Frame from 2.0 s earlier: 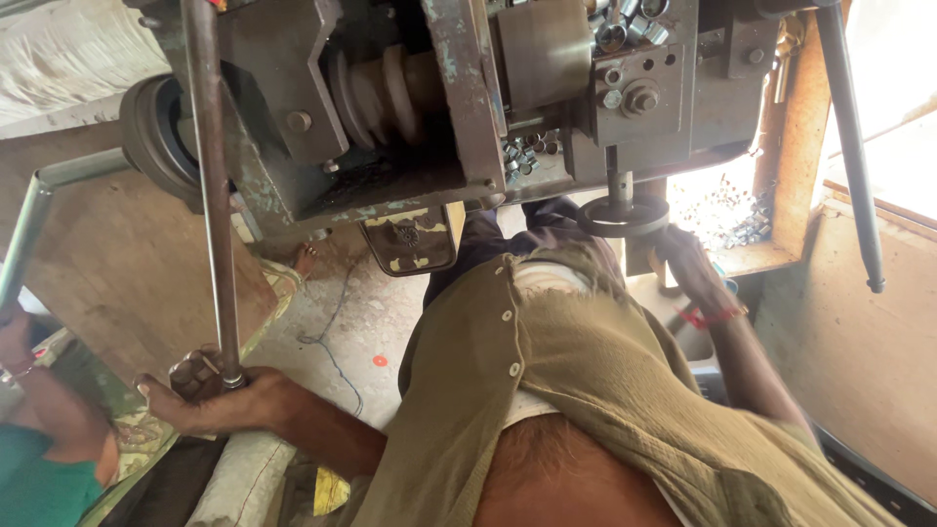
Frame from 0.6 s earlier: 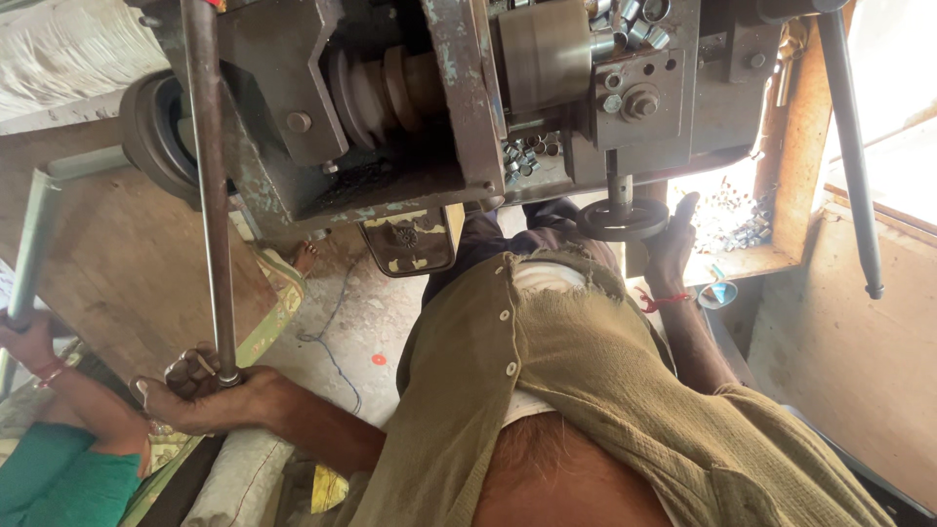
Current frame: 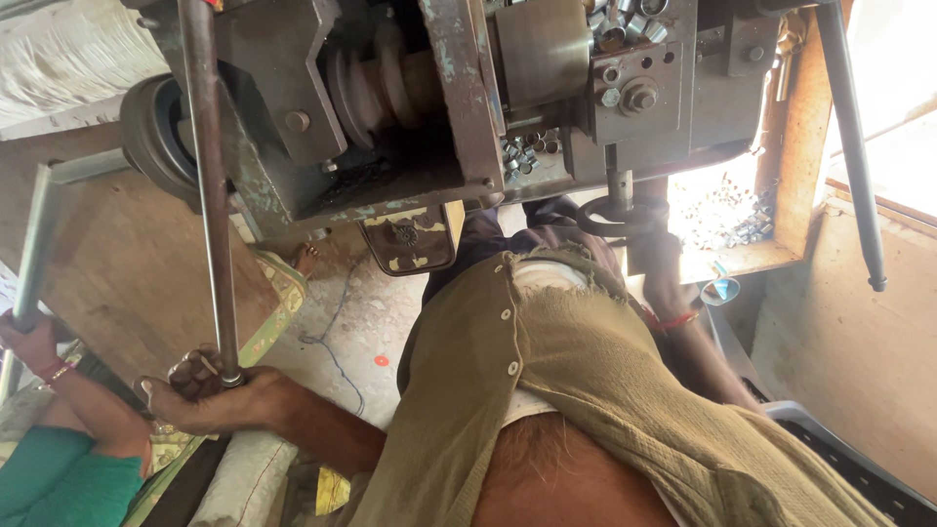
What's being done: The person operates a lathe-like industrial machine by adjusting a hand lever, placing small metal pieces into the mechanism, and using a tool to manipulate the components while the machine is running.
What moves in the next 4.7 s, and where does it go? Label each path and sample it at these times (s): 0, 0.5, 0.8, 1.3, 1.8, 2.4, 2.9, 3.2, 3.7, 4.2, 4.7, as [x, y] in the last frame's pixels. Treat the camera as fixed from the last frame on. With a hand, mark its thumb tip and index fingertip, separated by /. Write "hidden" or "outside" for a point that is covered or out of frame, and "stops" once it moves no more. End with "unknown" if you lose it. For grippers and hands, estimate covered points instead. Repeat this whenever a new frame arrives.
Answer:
left hand: [145, 392]/[171, 378] [143, 388]/[164, 378] [202, 391]/[174, 377] [176, 392]/[195, 380] [145, 396]/[161, 382] [143, 397]/[150, 381] [143, 394]/[157, 382] [145, 395]/[152, 383] [144, 393]/[157, 379] [162, 405]/[159, 382] [139, 396]/[147, 378]
right hand: [639, 212]/[616, 209] [600, 245]/[595, 241] [612, 215]/[606, 214] [595, 217]/[601, 213] [573, 227]/[566, 219] [603, 226]/[609, 229] [701, 195]/[642, 208] [699, 188]/[637, 197] [642, 214]/[635, 219] [616, 218]/[610, 211] [601, 228]/[595, 202]

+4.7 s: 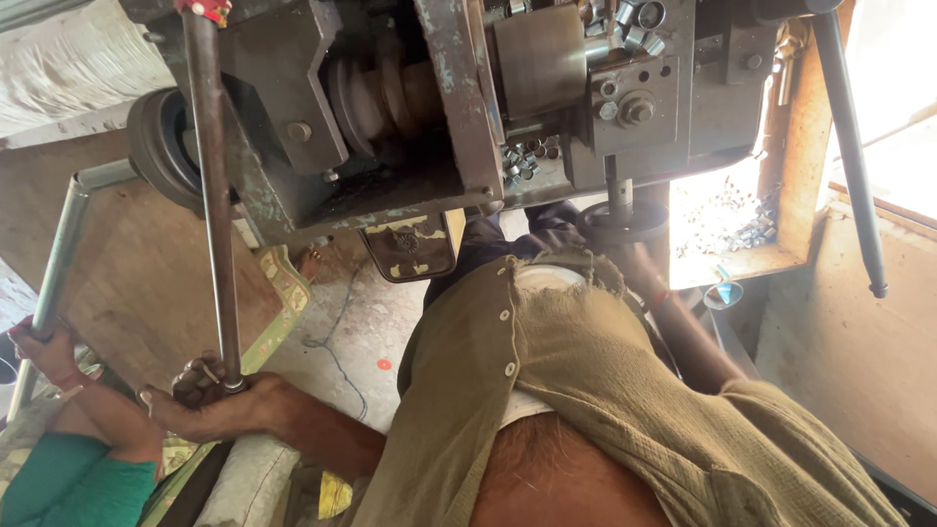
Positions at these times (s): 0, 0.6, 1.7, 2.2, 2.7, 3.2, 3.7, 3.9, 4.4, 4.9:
left hand: [148, 399]/[155, 381] [149, 398]/[166, 381] [174, 402]/[166, 379] [148, 399]/[159, 383] stops
right hand: [605, 232]/[599, 206] [706, 197]/[644, 204] [591, 221]/[590, 215] [650, 233]/[638, 223] [695, 199]/[640, 207] [698, 191]/[639, 201] [622, 218]/[609, 217] [638, 243]/[623, 245] [577, 228]/[562, 225] [658, 219]/[618, 223]

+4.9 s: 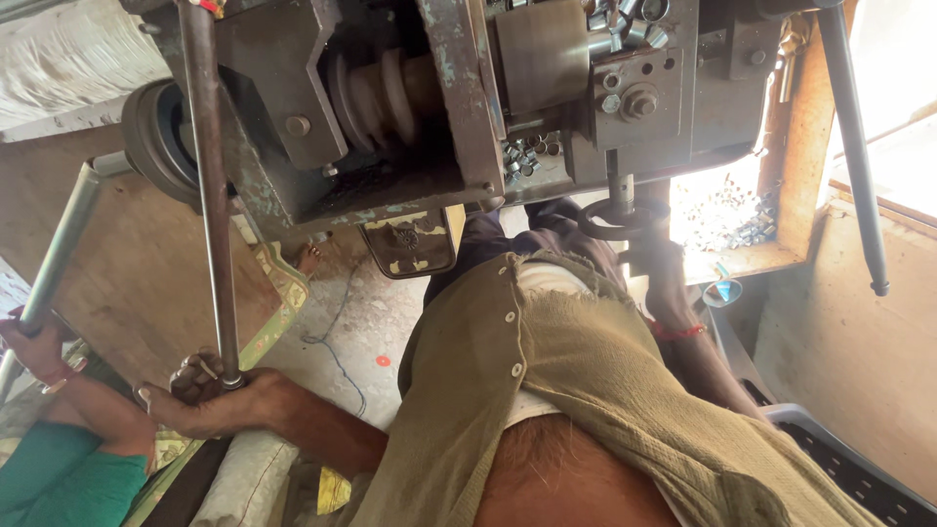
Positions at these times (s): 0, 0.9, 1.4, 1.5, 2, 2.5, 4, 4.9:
long steel lever: [215, 195] [213, 196] [215, 196] [222, 198] [216, 194] [211, 194] [221, 197] [244, 197]
left hand: [145, 396]/[152, 376] [144, 395]/[155, 379] [153, 393]/[154, 372] [166, 397]/[163, 376] [140, 394]/[148, 376] [139, 396]/[151, 381] [167, 401]/[167, 377] [208, 391]/[210, 363]
right hand: [656, 218]/[616, 222] [620, 231]/[616, 228] [587, 253]/[573, 238] [586, 217]/[605, 178] [631, 228]/[624, 213] [697, 197]/[638, 203] [608, 229]/[612, 225] [583, 212]/[589, 216]

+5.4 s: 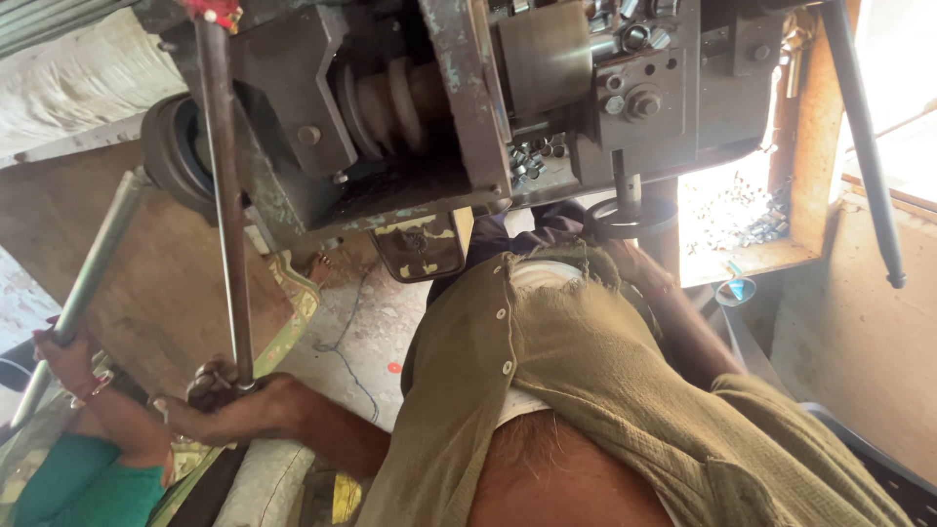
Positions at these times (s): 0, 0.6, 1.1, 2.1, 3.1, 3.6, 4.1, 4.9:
right hand: [587, 227]/[575, 219] [649, 234]/[626, 236] [708, 203]/[648, 211] [605, 244]/[599, 238] [612, 246]/[608, 227] [635, 223]/[622, 231] [711, 198]/[649, 208] [648, 244]/[639, 248]

